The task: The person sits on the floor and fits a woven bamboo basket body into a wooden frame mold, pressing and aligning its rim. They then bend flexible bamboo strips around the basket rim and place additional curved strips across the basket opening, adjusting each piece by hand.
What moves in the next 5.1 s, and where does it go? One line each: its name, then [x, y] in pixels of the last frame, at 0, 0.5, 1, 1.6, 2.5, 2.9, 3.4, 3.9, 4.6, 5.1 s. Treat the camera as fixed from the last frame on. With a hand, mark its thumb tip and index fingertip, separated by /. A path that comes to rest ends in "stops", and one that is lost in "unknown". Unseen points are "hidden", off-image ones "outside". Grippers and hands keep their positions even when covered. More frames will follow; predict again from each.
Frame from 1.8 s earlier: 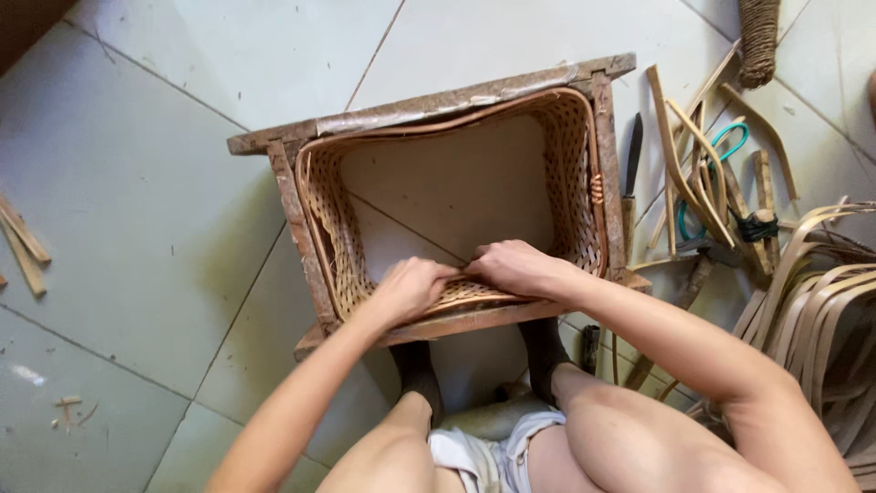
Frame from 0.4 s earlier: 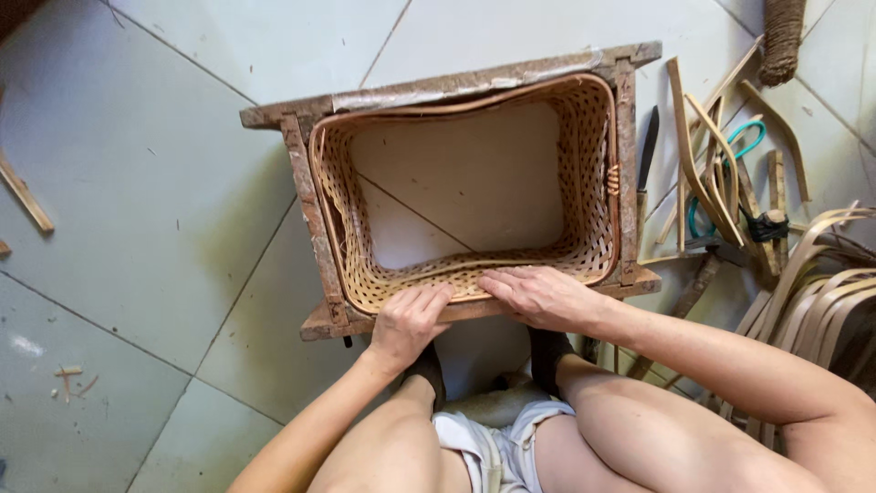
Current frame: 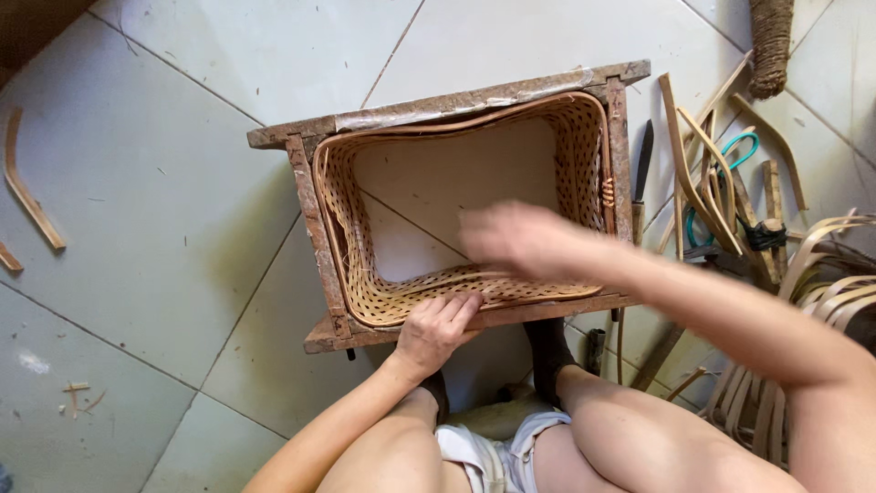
wooden frame mold: [463, 208] [463, 208] [463, 208] [446, 231] [469, 202] [470, 218] [459, 229] stops
woven bamboo basket body: [463, 210] [464, 209] [463, 210] [467, 247] [473, 209] [469, 221] [461, 228] stops
long bamboo rim hoop: hidden hidden hidden hidden [791, 368] [535, 174] [518, 162] [489, 164] [467, 177] [460, 175]
left hand: [472, 333]/[477, 292] [473, 333]/[478, 293] [477, 333]/[480, 292] [455, 335]/[457, 296] [353, 217]/[287, 182] [394, 287]/[394, 268] [399, 305]/[392, 292] [416, 321]/[392, 294] [410, 331]/[391, 309] [407, 335]/[389, 313]
right hand: [492, 267]/[469, 239] [460, 124]/[469, 121] [451, 129]/[447, 85] [651, 233]/[654, 207] [676, 296]/[680, 293] [486, 309]/[471, 296] [466, 313]/[445, 298] [454, 295]/[440, 289] [627, 104]/[640, 101] [604, 116]/[619, 111]

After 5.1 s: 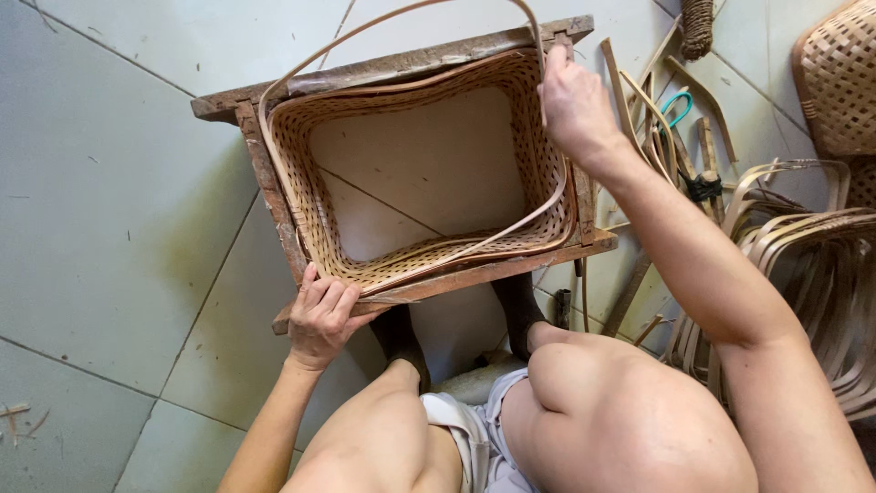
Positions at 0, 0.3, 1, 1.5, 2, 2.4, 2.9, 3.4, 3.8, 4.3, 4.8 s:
woven bamboo basket body: [418, 174] [418, 174] [418, 174] [418, 174] [417, 181] [416, 185] [417, 193] [420, 171] [424, 164] [425, 168] [409, 180]
long bamboo rim hoop: [415, 144] [414, 146] [417, 162] [418, 163] [422, 157] [427, 148] [433, 151] [441, 148] [443, 152] [437, 164] [440, 170]
left hand: [376, 308]/[355, 287] [378, 306]/[356, 285] [376, 306]/[352, 288] [386, 301]/[352, 292] [391, 298]/[358, 285] [391, 289]/[362, 271] [398, 280]/[366, 267] [398, 290]/[369, 271] [398, 298]/[371, 279] [392, 303]/[366, 284] [331, 230]/[305, 227]
right hand: [545, 82]/[559, 77] [546, 104]/[568, 85] [564, 254]/[553, 228] [485, 293]/[460, 251] [559, 247]/[550, 227] [562, 235]/[558, 221] [553, 267]/[546, 245] [307, 190]/[316, 165] [310, 202]/[318, 180] [422, 53]/[412, 55] [429, 113]/[427, 111]

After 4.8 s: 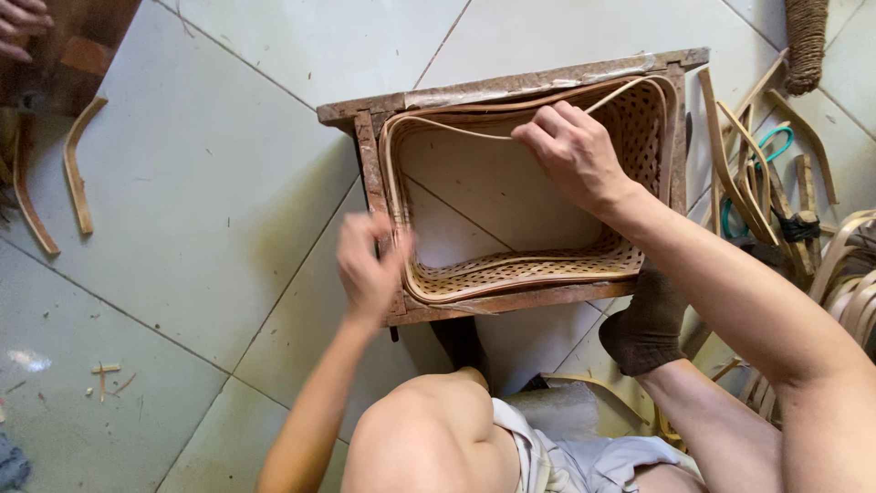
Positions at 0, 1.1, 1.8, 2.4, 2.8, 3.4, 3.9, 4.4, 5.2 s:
long bamboo rim hoop: [528, 192] [508, 199] [498, 196] [502, 192] [513, 195] [512, 202] [505, 208] [498, 210] [491, 207]
left hand: [417, 241]/[393, 235] [516, 140]/[539, 105] [529, 157]/[527, 155] [528, 145]/[522, 145] [528, 138]/[522, 136] [554, 145]/[521, 73] [542, 152]/[511, 88] [543, 142]/[508, 95] [540, 222]/[536, 174]
right hand: [525, 135]/[523, 133] [581, 146]/[579, 126] [664, 187]/[670, 175] [671, 186]/[683, 185] [672, 296]/[653, 263] [502, 310]/[514, 294] [497, 305]/[509, 293] [485, 291]/[494, 282] [618, 279]/[613, 271]

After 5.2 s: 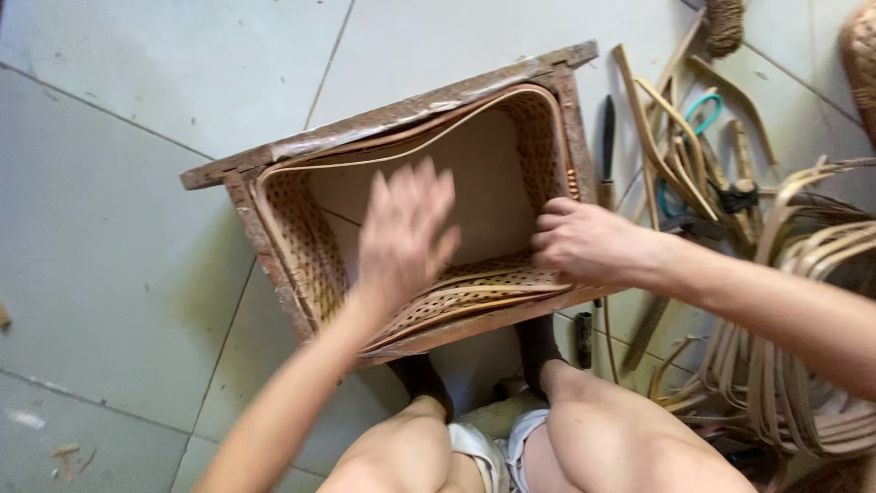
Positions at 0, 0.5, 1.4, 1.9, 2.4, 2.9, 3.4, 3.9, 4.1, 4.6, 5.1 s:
woven bamboo basket body: [416, 219] [413, 220] [445, 205] [454, 201] [452, 202] [450, 202] [445, 202] [434, 203] [433, 204] [441, 201] [423, 207]
long bamboo rim hoop: [416, 219] [412, 219] [452, 204] [465, 200] [462, 202] [457, 202] [450, 203] [439, 202] [437, 204] [444, 201] [424, 206]
left hand: [461, 233]/[446, 186] [474, 298]/[475, 286] [474, 325]/[467, 271] [475, 305]/[472, 275] [476, 314]/[472, 279] [473, 317]/[467, 286] [478, 319]/[471, 286] [357, 335]/[350, 330] [358, 337]/[350, 330] [474, 322]/[469, 278] [458, 323]/[454, 283]
right hand: [555, 275]/[550, 267] [582, 265]/[587, 257] [308, 260]/[328, 251] [318, 256]/[337, 249] [311, 255]/[331, 246] [309, 258]/[327, 249] [305, 261]/[327, 239] [450, 297]/[435, 291] [451, 300]/[436, 293] [300, 252]/[323, 245] [355, 244]/[354, 230]

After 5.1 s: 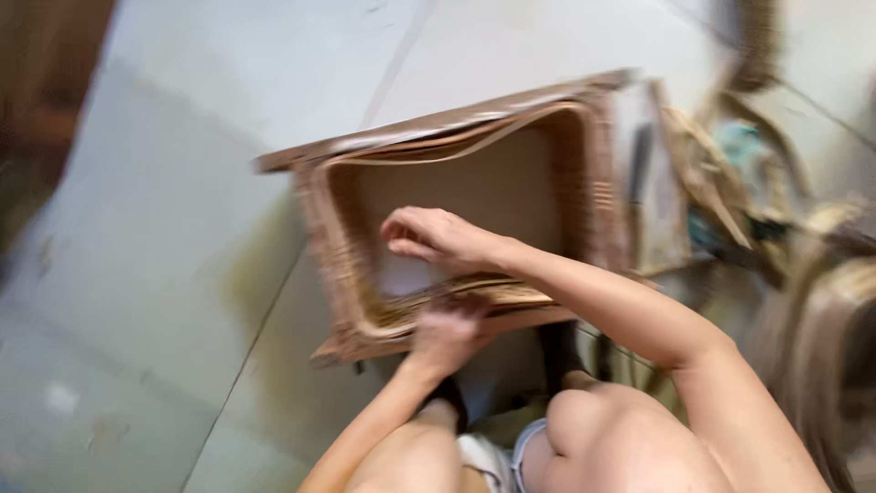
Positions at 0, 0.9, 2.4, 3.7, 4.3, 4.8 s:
wooden frame mold: [458, 222] [414, 184] [435, 258] [450, 254] stops
woven bamboo basket body: [458, 222] [395, 175] [440, 249] [450, 255] stops
long bamboo rim hoop: [458, 222] [383, 169] [445, 226] [458, 230] [458, 230] [466, 236]
short curved bamboo strip: [684, 171] [645, 153] [513, 229] [494, 205] [493, 206] [490, 215]
left hand: [486, 337]/[484, 296] [492, 308]/[489, 274] [596, 267]/[591, 255] [544, 235]/[544, 238] [473, 199]/[477, 210] [339, 199]/[353, 196]
right hand: [396, 249]/[395, 237] [667, 200]/[678, 190] [420, 146]/[437, 128] [418, 155]/[418, 147] [427, 159]/[430, 157] [347, 168]/[365, 171]

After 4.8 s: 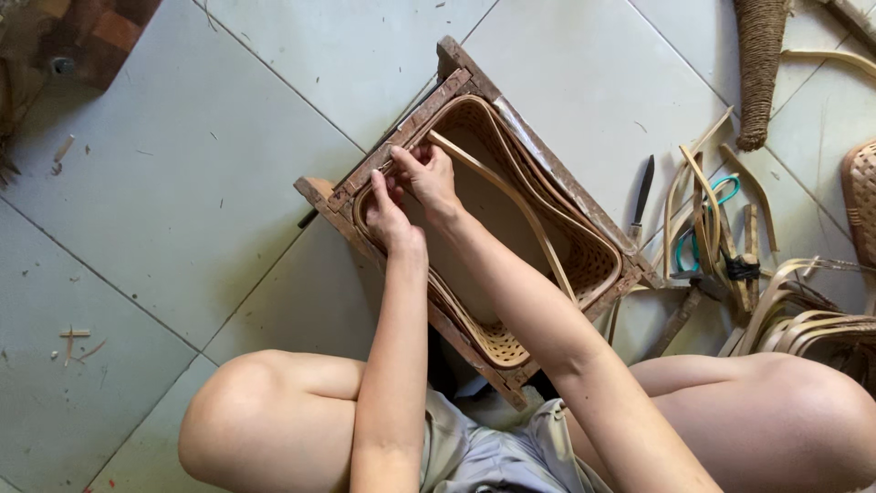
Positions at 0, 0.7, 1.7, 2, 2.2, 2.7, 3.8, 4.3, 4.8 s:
short curved bamboo strip: [517, 200] [517, 200] [517, 200] [517, 200] [517, 200] [517, 200] [511, 195] [525, 195] [623, 169]
dark-bladed knife with wooden handle: [638, 219] [638, 219] [638, 219] [638, 219] [638, 219] [665, 172] [495, 151] [479, 153] [615, 111]
left hand: [373, 171]/[385, 173] [411, 137]/[416, 131] [382, 195]/[385, 178] [371, 205]/[368, 194] [361, 212]/[357, 200] [363, 213]/[364, 189] [385, 185]/[382, 174] [378, 185]/[376, 174] [373, 199]/[373, 181]
right hand: [392, 143]/[405, 152] [614, 157]/[618, 152] [629, 181]/[617, 183] [643, 148]/[645, 142] [641, 190]/[659, 185] [659, 131]/[669, 119] [433, 144]/[450, 144] [426, 143]/[440, 151] [568, 92]/[588, 106]

